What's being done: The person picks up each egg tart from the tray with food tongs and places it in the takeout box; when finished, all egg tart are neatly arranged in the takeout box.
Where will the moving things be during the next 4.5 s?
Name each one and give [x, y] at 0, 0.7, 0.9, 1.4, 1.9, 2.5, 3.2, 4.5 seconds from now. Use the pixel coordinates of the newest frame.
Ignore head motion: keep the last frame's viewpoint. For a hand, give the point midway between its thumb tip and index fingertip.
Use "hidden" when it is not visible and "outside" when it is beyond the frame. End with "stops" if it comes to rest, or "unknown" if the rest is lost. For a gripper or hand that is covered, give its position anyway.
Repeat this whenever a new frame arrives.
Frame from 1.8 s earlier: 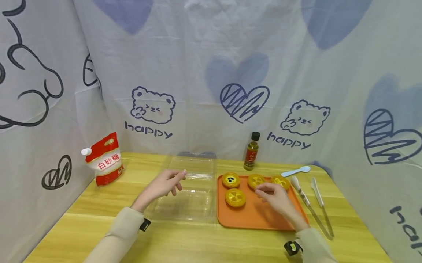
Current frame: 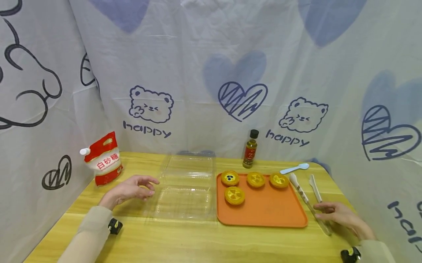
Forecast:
white-tipped metal food tongs: [312, 204] [315, 202] [315, 199] [313, 194] [307, 196] [302, 195] [301, 195] [279, 183]
yellow fruit egg tart: [279, 180] [279, 180] [279, 180] [279, 180] [279, 180] [279, 180] [278, 180] [257, 168]
right hand: [308, 207] [310, 202] [310, 199] [308, 196] [304, 198] [299, 197] [300, 196] [279, 185]

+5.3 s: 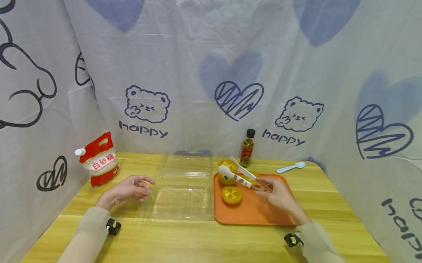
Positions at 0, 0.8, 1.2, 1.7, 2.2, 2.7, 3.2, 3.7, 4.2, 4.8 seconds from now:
white-tipped metal food tongs: [249, 181] [227, 185] [215, 187] [204, 188] [198, 189] [194, 190] stops
yellow fruit egg tart: [228, 167] [204, 173] [191, 177] [179, 181] [173, 183] [169, 187] [168, 189] stops
right hand: [252, 183] [231, 187] [220, 187] [210, 187] [204, 187] [200, 187] stops

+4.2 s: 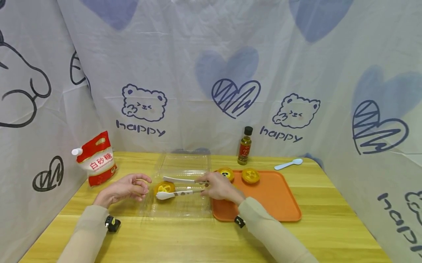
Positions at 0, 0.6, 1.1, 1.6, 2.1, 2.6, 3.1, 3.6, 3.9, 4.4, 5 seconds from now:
white-tipped metal food tongs: [191, 189] [192, 189] [192, 188] [200, 184] [212, 185] [233, 185] [246, 185] [256, 188] [259, 191] stops
right hand: [197, 185] [197, 185] [198, 184] [205, 181] [220, 184] [236, 183] [247, 183] [257, 186] [260, 189] stops

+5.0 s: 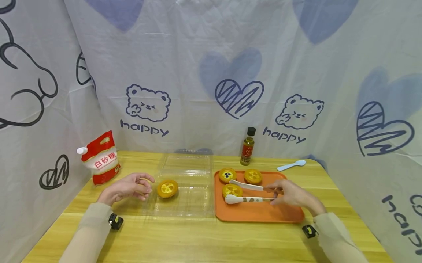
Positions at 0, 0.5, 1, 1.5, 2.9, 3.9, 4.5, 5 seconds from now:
white-tipped metal food tongs: [262, 195] [261, 191] [256, 186] [245, 186] [213, 197] [200, 201] [203, 200] [207, 199]
yellow fruit egg tart: [232, 192] [231, 188] [225, 180] [214, 179] [186, 195] [174, 203] stops
right hand: [263, 192] [261, 189] [257, 185] [247, 184] [220, 193] [208, 195] [211, 193] [213, 193]

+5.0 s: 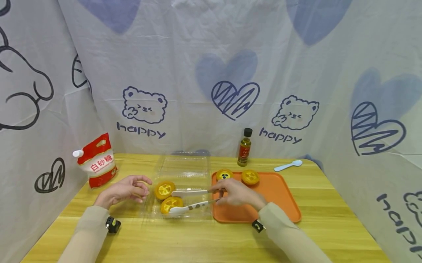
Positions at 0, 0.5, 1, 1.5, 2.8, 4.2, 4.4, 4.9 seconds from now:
white-tipped metal food tongs: [204, 200] [201, 200] [204, 199] [204, 199] [226, 193] [265, 189] [269, 188] [277, 187]
right hand: [210, 194] [208, 193] [210, 193] [211, 194] [230, 190] [264, 188] [269, 187] [277, 185]

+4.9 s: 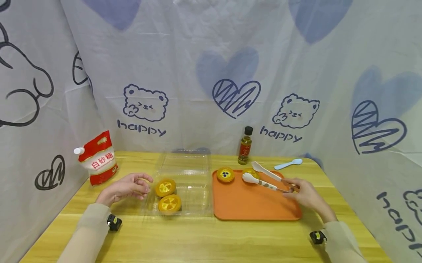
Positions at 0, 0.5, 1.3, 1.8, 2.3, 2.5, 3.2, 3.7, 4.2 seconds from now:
white-tipped metal food tongs: [277, 186] [278, 185] [275, 184] [272, 183] [265, 182] [262, 182] [251, 180] [239, 180] [229, 182]
yellow fruit egg tart: [251, 175] [251, 175] [250, 174] [247, 171] [240, 170] [236, 170] [224, 168] [212, 168] [201, 173]
right hand: [277, 183] [278, 184] [275, 184] [272, 182] [266, 181] [263, 180] [251, 179] [241, 179] [230, 181]

